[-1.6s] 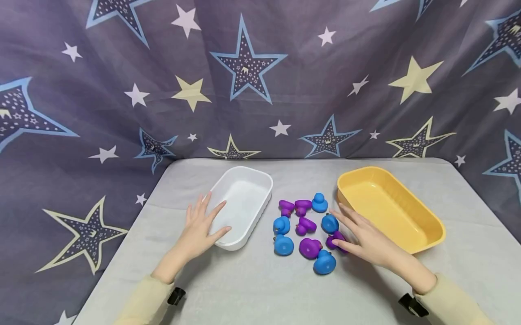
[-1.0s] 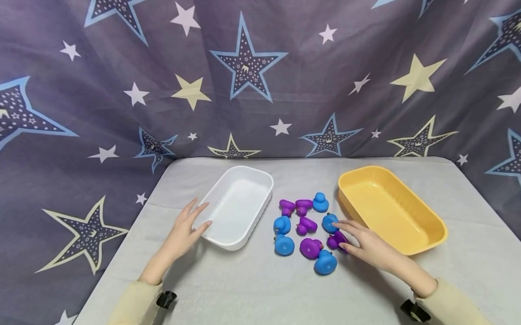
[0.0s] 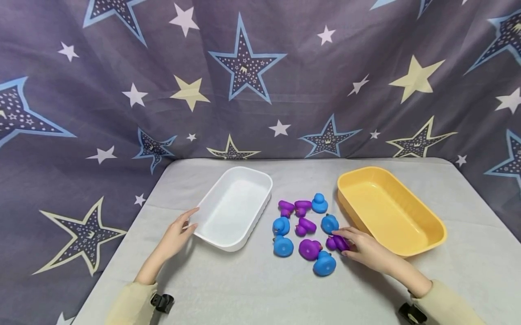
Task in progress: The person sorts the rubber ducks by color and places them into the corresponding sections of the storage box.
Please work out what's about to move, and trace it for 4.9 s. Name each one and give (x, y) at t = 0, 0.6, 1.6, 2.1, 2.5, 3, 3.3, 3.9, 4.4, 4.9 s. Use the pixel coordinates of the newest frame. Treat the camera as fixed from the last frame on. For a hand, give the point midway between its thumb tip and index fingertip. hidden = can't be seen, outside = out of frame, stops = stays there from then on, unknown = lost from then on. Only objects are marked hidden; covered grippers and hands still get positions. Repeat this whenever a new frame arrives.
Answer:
purple rubber duck: (337, 243) (337, 243) (329, 234) (315, 226) (300, 221) (280, 213) (267, 211) (254, 207) (248, 202) (254, 202)
right hand: (331, 241) (333, 242) (324, 235) (309, 227) (293, 221) (275, 214) (263, 212) (249, 208) (244, 202) (250, 201)

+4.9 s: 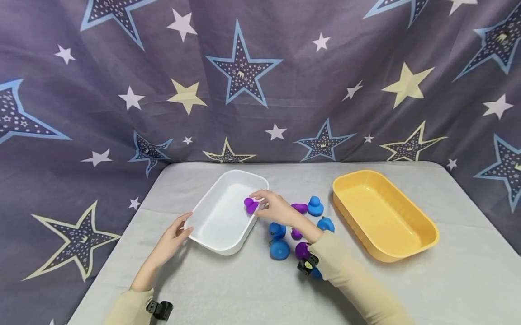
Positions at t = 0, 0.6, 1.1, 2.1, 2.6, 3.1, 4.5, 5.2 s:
purple rubber duck: (302, 250) (302, 250) (302, 250) (302, 250) (302, 250) (304, 253) (303, 250) (297, 240)
right hand: (247, 204) (271, 209) (283, 222) (296, 242) (296, 245) (296, 246) (294, 244) (289, 235)

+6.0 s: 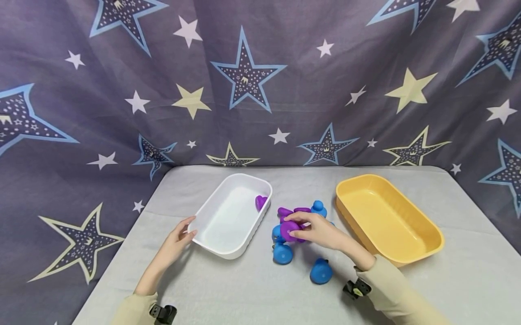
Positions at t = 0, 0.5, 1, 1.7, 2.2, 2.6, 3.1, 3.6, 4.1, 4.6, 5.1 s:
purple rubber duck: (290, 231) (281, 220) (273, 215) (259, 209) (255, 206) (252, 205) (223, 223) stops
right hand: (282, 226) (274, 216) (265, 210) (251, 204) (247, 201) (244, 200) (252, 198) (264, 198) (274, 200) (277, 205) (278, 208)

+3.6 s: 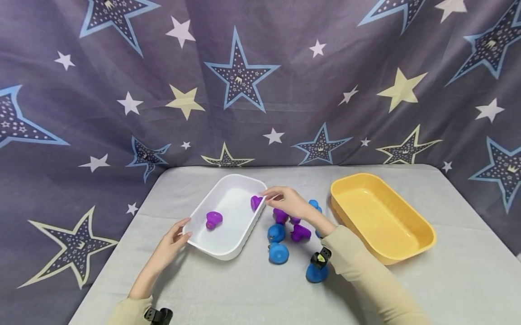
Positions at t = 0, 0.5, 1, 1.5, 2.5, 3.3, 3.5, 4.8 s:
purple rubber duck: (280, 216) (280, 216) (280, 216) (280, 216) (279, 214) (278, 217) (279, 216) (279, 204)
right hand: (260, 198) (269, 200) (272, 205) (273, 208) (273, 214) (271, 215) (272, 214) (271, 201)

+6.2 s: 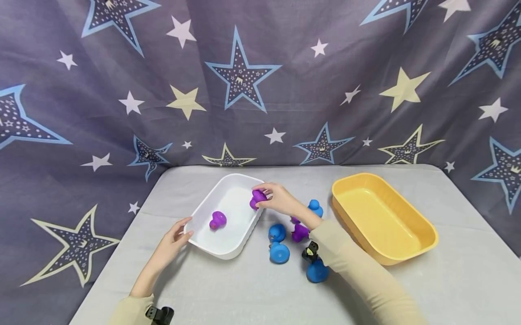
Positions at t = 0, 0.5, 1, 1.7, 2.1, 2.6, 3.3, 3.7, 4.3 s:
purple rubber duck: (259, 197) (252, 203) (249, 205) (233, 239) stops
right hand: (249, 196) (245, 200) (241, 203) (244, 202) (255, 203) (265, 207) (276, 215) (284, 219) (290, 226)

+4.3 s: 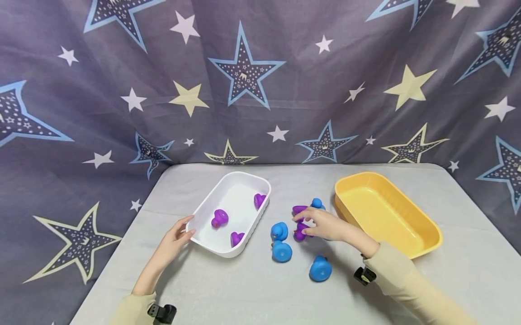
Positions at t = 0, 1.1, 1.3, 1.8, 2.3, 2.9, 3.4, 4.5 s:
purple rubber duck: (301, 232) (301, 232) (301, 232) (303, 232) (303, 232) (303, 232) (303, 230) (295, 221)

